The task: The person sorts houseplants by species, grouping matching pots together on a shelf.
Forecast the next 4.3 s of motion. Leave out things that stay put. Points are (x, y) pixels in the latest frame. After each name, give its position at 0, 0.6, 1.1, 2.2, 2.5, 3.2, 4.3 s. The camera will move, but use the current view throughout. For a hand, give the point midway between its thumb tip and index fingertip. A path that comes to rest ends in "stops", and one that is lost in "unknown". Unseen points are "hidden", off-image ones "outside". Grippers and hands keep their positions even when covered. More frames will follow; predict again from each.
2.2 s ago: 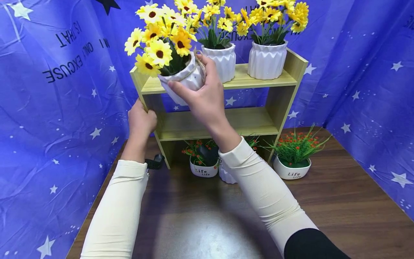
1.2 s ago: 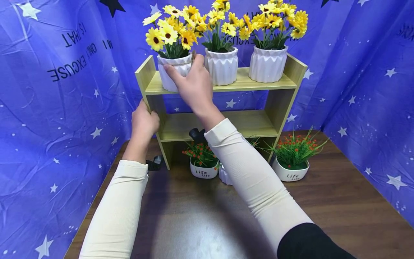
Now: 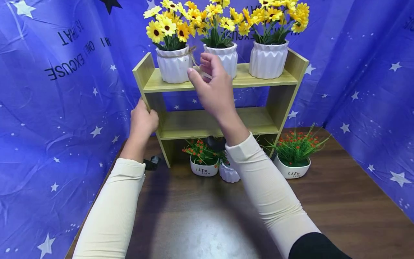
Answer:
grassy red-flowered plant in white Life pot: (293, 163) (293, 163) (293, 163) (292, 164) (292, 163) (295, 162) (297, 143)
right hand: (193, 61) (274, 112) (320, 138) (302, 161) (300, 162) (303, 161) (304, 141)

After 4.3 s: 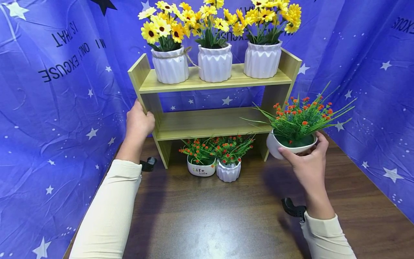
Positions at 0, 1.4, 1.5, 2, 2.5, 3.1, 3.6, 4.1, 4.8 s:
grassy red-flowered plant in white Life pot: (292, 142) (251, 119) (250, 118) (250, 113) stops
right hand: (299, 139) (257, 112) (257, 111) (256, 106) (258, 104) (267, 129) (250, 157) (235, 168) (233, 165)

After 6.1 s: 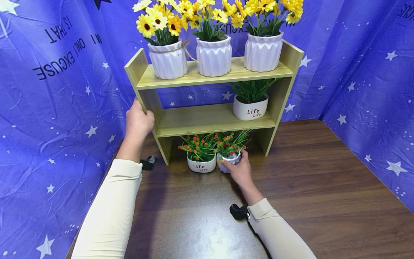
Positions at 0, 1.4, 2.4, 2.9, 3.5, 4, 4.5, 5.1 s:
red-flowered plant in small ribbed white pot: (229, 158) (234, 159) (229, 133) (219, 120) (216, 115) (215, 114) (214, 111) (213, 108)
right hand: (231, 156) (239, 157) (232, 129) (221, 114) (218, 110) (217, 109) (216, 106) (216, 102)

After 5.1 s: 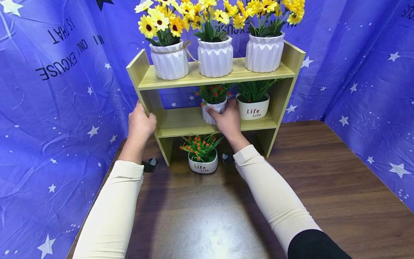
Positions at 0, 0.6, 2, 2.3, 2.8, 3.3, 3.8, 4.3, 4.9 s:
orange-flowered plant in white Life pot: (203, 160) (203, 160) (203, 160) (203, 160) (202, 159) (201, 163) (202, 166) (201, 162) (196, 141)
right hand: (217, 103) (228, 108) (212, 158) (210, 158) (209, 156) (209, 159) (210, 160) (210, 157) (206, 136)

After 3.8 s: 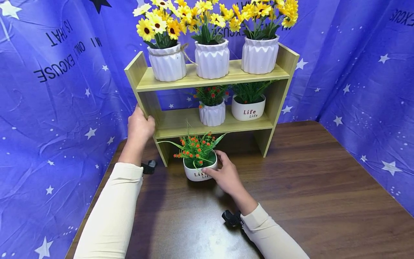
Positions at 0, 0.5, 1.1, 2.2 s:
orange-flowered plant in white Life pot: (200, 166) (199, 162) (194, 141) (178, 121)
right hand: (208, 160) (208, 157) (203, 136) (185, 117)

